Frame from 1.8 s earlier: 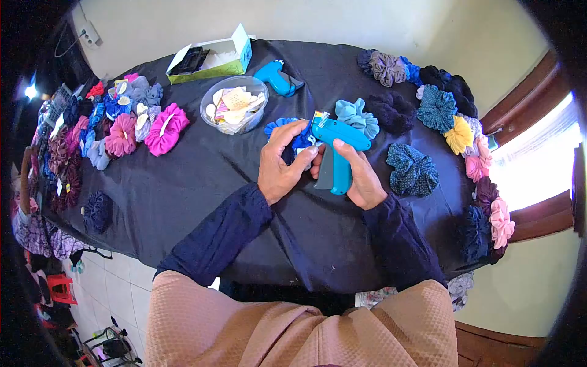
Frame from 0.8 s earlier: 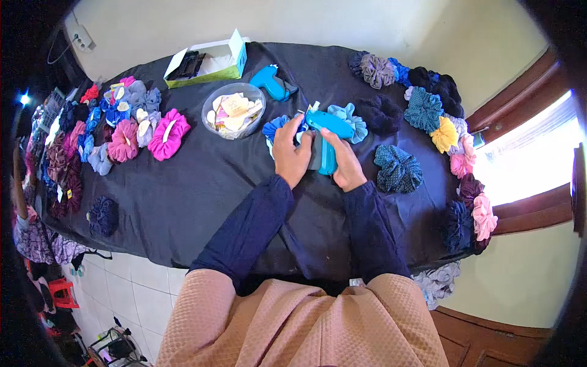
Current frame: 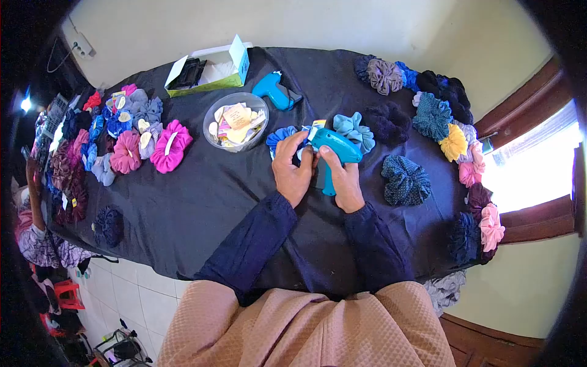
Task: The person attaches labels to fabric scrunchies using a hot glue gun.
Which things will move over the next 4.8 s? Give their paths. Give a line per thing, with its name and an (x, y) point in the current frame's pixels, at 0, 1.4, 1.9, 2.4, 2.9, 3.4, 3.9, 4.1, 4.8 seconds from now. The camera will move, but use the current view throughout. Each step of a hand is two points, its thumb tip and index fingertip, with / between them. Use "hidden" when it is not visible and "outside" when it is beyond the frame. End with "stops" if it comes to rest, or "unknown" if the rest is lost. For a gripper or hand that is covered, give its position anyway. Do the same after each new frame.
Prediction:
teal tagging gun: (333, 150) (333, 151) (349, 143) (369, 139) (368, 139) (368, 138) (366, 137) stops
royal blue patterned scrunchie: hidden (285, 142) (294, 148) (300, 151) (303, 152) (306, 157) (296, 161) (273, 165) (171, 154)
right hand: (324, 147)/(320, 142) (323, 148)/(317, 148) (344, 134)/(335, 144) (372, 128)/(356, 137) (371, 127)/(355, 137) (369, 129)/(353, 137) (364, 128)/(350, 137) stops

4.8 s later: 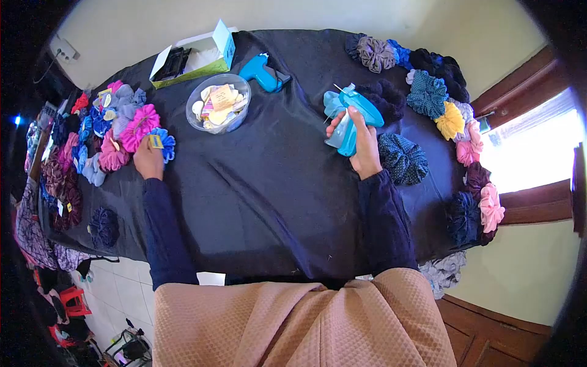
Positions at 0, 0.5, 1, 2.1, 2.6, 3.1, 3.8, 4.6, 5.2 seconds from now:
teal tagging gun: (356, 116) (353, 114) (350, 115) (429, 108) (458, 129) (456, 129) (429, 122) (352, 122) (362, 125)
royal blue patterned scrunchie: (160, 146) (145, 135) (144, 146) stops
light blue scrunchie: (334, 102) (334, 102) (334, 102) (345, 110) (308, 118) stops
black velvet scrunchie: (385, 99) (385, 99) (385, 99) (384, 105) (351, 107) stops
teal dotted scrunchie: (427, 95) (427, 95) (427, 95) (410, 90) (397, 100) (397, 100) (375, 87) stops
dark teal polka-dot scrunchie: (404, 159) (404, 159) (404, 159) (392, 157) (395, 157) (395, 157) (387, 157) (402, 164) (402, 164)
yellow scrunchie: (450, 121) (450, 121) (450, 121) hidden (434, 115) (431, 115) (402, 104) stops
lavender scrunchie: (464, 116) (464, 116) (464, 116) (464, 116) hidden hidden (419, 108) (431, 124) (431, 124)
left hand: (150, 138)/(149, 134) (138, 135)/(133, 128) (287, 155)/(289, 133) (310, 160)/(309, 146) (308, 160)/(309, 147) (308, 159)/(308, 148) (307, 159)/(308, 147) (307, 158)/(309, 146) (300, 174)/(288, 143)
right hand: (353, 107)/(341, 115) (350, 106)/(339, 113) (343, 109)/(335, 116) (427, 102)/(427, 104) (455, 121)/(457, 124) (454, 121)/(453, 135) (424, 114)/(428, 119) (345, 115)/(338, 113) (354, 120)/(349, 118)

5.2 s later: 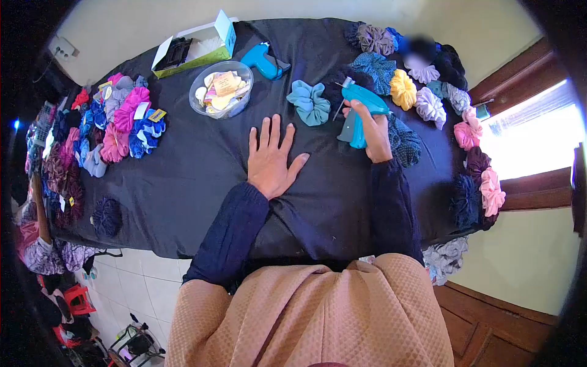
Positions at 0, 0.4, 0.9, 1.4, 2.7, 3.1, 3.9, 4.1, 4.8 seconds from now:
teal tagging gun: (362, 106) (366, 108) (365, 105) (363, 98) (346, 105) stops
clear plastic bowl of labels: (221, 89) (221, 89) (221, 89) (221, 89) (221, 91) (246, 89) stops
left hand: (303, 155)/(290, 125) (239, 150)/(215, 128) (246, 155)/(236, 140) (316, 133)/(307, 105) (258, 107)/(246, 94) (269, 108)/(262, 93) (271, 111)/(274, 96) (268, 111)/(267, 94) (273, 110)/(275, 101)
right hand: (355, 102)/(350, 101) (358, 103)/(353, 102) (358, 101)/(353, 101) (359, 91)/(348, 94) (338, 101)/(335, 97) stops

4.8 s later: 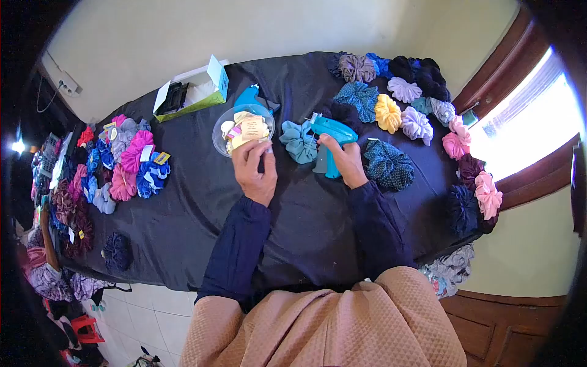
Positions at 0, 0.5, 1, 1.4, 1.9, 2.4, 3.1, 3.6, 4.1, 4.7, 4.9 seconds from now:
small white label: hidden (293, 134) (298, 142) (302, 142) (297, 141) (298, 143) (292, 138) (294, 138) (297, 142) hidden hidden
left hand: (266, 151)/(267, 142) (290, 140)/(286, 136) (290, 142)/(290, 134) (295, 144)/(294, 134) (298, 146)/(296, 135) (292, 144)/(290, 137) (285, 140)/(282, 137) (289, 141)/(287, 138) (296, 144)/(294, 141) (285, 145)/(278, 131) (289, 148)/(279, 137)
right hand: (324, 137)/(321, 133) (323, 137)/(321, 134) (335, 131)/(325, 131) (331, 133)/(322, 131) (323, 140)/(315, 137) (324, 139)/(317, 137) (317, 146)/(313, 145) (317, 146)/(314, 143) (318, 145)/(314, 142) (334, 133)/(325, 134) (332, 135)/(323, 137)

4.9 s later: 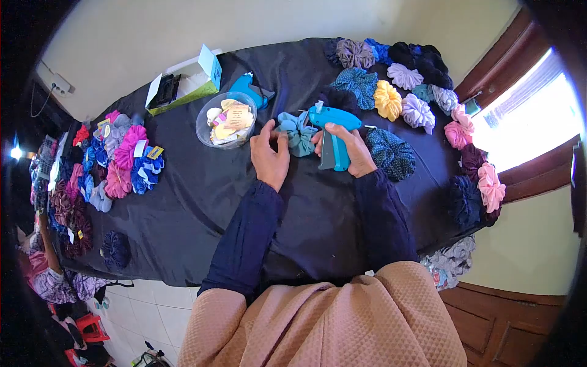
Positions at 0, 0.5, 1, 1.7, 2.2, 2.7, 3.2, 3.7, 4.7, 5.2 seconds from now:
teal tagging gun: (334, 127) (333, 129) (327, 133) (323, 134) stops
left hand: (284, 137)/(274, 126) (287, 138)/(280, 127) (278, 130)/(276, 127) (284, 132)/(282, 130) (291, 137)/(290, 131) (279, 129)/(278, 123) (287, 131)/(285, 126) (287, 132)/(287, 129) (292, 134)/(286, 122) (288, 132)/(282, 121)
right hand: (329, 124)/(320, 126) (326, 127)/(318, 128) (318, 134)/(313, 132) (312, 137)/(310, 131) (312, 136)/(309, 133) (313, 135)/(308, 131) stops

